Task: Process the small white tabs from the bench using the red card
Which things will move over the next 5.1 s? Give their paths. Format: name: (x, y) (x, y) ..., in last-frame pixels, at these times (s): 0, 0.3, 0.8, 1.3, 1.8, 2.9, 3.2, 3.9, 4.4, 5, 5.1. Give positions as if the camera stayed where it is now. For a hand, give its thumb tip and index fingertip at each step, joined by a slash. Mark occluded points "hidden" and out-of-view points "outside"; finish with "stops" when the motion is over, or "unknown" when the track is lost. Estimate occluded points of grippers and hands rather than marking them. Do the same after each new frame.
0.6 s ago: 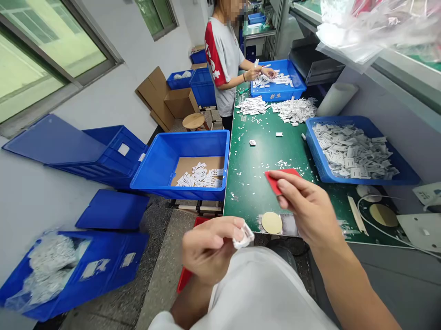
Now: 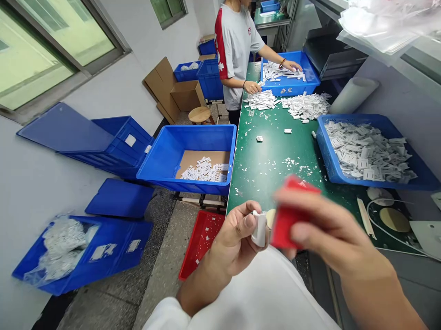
red card: (294, 214) (293, 169) (293, 192) (300, 232) (295, 182) (303, 191) (279, 238) (322, 211) (326, 203) (331, 191) (324, 192)
small white plastic tab: (259, 228) (254, 217) (239, 203) (259, 214) (255, 216) (255, 204) (261, 205) (313, 219) (352, 171) hidden hidden
small white plastic tab: hidden hidden hidden hidden hidden hidden (302, 201) (302, 201) (294, 193) (280, 178) (282, 179)
left hand: (252, 213)/(258, 214) (251, 209)/(257, 208) (239, 204)/(236, 190) (249, 209)/(254, 206) (246, 215)/(255, 212) (254, 211)/(232, 189) (261, 219)/(230, 200) (319, 210)/(313, 211) (305, 209)/(312, 205) (278, 175)/(276, 168) (279, 177)/(277, 169)
right hand: (290, 246)/(266, 228) (285, 218)/(267, 204) (289, 197)/(276, 189) (302, 237)/(282, 231) (293, 188)/(279, 173) (305, 197)/(293, 187) (287, 219)/(268, 206) (319, 213)/(308, 214) (365, 167)/(353, 170) (329, 194)/(317, 184) (325, 197)/(314, 187)

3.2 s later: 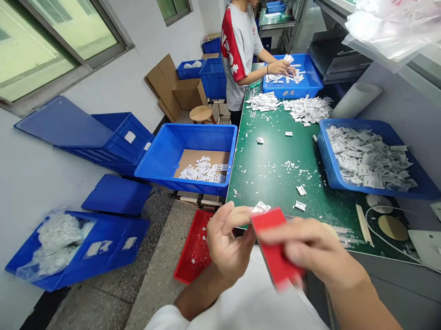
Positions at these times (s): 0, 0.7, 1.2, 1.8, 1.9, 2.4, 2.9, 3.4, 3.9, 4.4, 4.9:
red card: (277, 246) (321, 217) (325, 208) (331, 197) (324, 198) (305, 215) (303, 170) (309, 190) (280, 208) (294, 187) (310, 223)
small white plastic tab: (260, 210) (311, 224) (353, 177) hidden hidden hidden hidden hidden hidden hidden hidden
small white plastic tab: (300, 205) (300, 205) (292, 196) (280, 181) (281, 182) (266, 202) (257, 204) (261, 212) (263, 231) (262, 235) (262, 224)
left hand: (259, 224)/(228, 204) (318, 215)/(312, 216) (303, 213)/(311, 209) (278, 178)/(276, 171) (279, 181)/(277, 172) (264, 210)/(250, 199) (256, 214)/(237, 212) (255, 211)/(254, 202) (257, 227)/(259, 216) (252, 238)/(253, 226) (258, 228)/(258, 228)
right hand: (286, 226)/(267, 212) (318, 219)/(307, 219) (367, 174)/(354, 176) (329, 200)/(317, 189) (325, 204)/(314, 192) (312, 214)/(291, 200) (302, 182)/(293, 166) (314, 202)/(289, 197) (274, 193)/(259, 182) (286, 188)/(272, 181) (308, 245)/(281, 226)

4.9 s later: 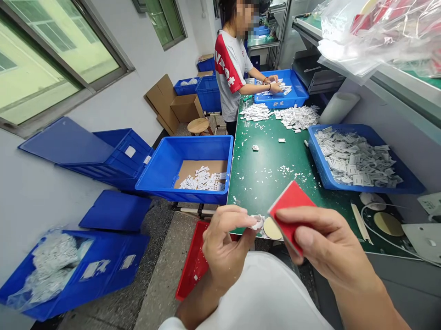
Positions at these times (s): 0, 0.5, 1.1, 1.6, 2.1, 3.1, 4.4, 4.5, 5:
red card: (293, 214) (280, 234) (293, 199) (296, 203) (279, 191) (288, 202) (303, 214) (314, 206) (340, 187)
small white plastic tab: (257, 223) (254, 225) (251, 225) (253, 220) (246, 225) (236, 219) (296, 222) (309, 214) hidden
left hand: (254, 227)/(253, 225) (254, 230)/(254, 229) (254, 228)/(246, 226) (252, 227)/(231, 221) (246, 240)/(218, 247) (229, 217)/(234, 207) (280, 203)/(282, 199) (287, 200)/(292, 191) (300, 189)/(295, 192)
right hand: (292, 232)/(271, 219) (274, 211)/(260, 203) (279, 206)/(270, 194) (300, 209)/(286, 198) (280, 210)/(263, 192) (291, 205)/(275, 190) (299, 215)/(292, 220) (313, 205)/(305, 208) (347, 182)/(334, 179)

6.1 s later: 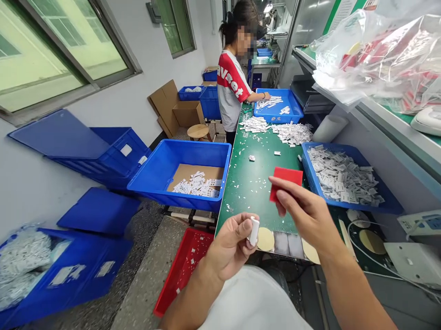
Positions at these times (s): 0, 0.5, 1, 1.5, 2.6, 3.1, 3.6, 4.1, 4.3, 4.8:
red card: (285, 184) (283, 214) (280, 194) (278, 205) (286, 206) (283, 187) (284, 230) (276, 210) (294, 202) (291, 208)
small white plastic tab: (253, 231) (241, 223) (244, 215) (248, 234) (247, 220) (252, 227) (253, 234) stops
left hand: (253, 222)/(256, 222) (247, 229)/(232, 226) (249, 232)/(217, 231) (244, 233)/(241, 225) (247, 225)/(238, 211) (251, 234)/(249, 228) (240, 245)/(250, 243) (243, 251)/(249, 248) (242, 252)/(250, 250) (245, 239)/(242, 236)
right hand: (276, 217)/(261, 202) (283, 223)/(270, 208) (268, 217)/(263, 191) (274, 211)/(257, 202) (286, 214)/(269, 201) (267, 207)/(256, 199) (275, 231)/(259, 223) (267, 213)/(256, 203) (277, 206)/(268, 196) (282, 219)/(271, 212)

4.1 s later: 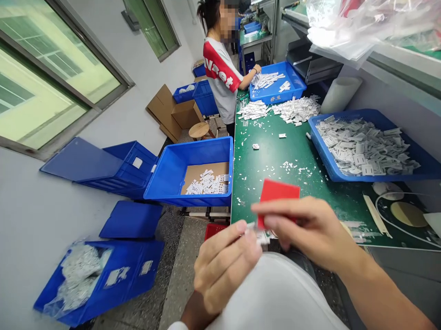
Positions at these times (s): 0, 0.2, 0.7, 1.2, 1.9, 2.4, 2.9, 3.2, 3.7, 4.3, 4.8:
red card: (278, 203) (298, 190) (292, 200) (267, 194) (276, 221) (276, 252) (273, 259) (266, 241) (281, 208) (280, 204) (284, 247)
small white plastic tab: (258, 234) (254, 234) (256, 233) (257, 230) (244, 226) (250, 239) (250, 226) (248, 224) (244, 220) (219, 224) (247, 231)
left hand: (251, 250)/(254, 249) (249, 252)/(255, 250) (252, 237)/(245, 237) (252, 241)/(246, 245) (239, 231)/(237, 223) (242, 238)/(246, 233) (240, 224)/(242, 220) (242, 237)/(248, 233) (246, 227)/(231, 226) (218, 229)/(212, 219) (238, 230)/(246, 225)
right hand: (268, 209)/(256, 198) (279, 198)/(269, 188) (284, 214)/(271, 207) (263, 206)/(258, 196) (277, 230)/(251, 212) (261, 210)/(241, 198) (282, 283)/(270, 294) (259, 202)/(244, 185) (280, 211)/(261, 204) (275, 201)/(263, 188) (290, 267)/(269, 255)

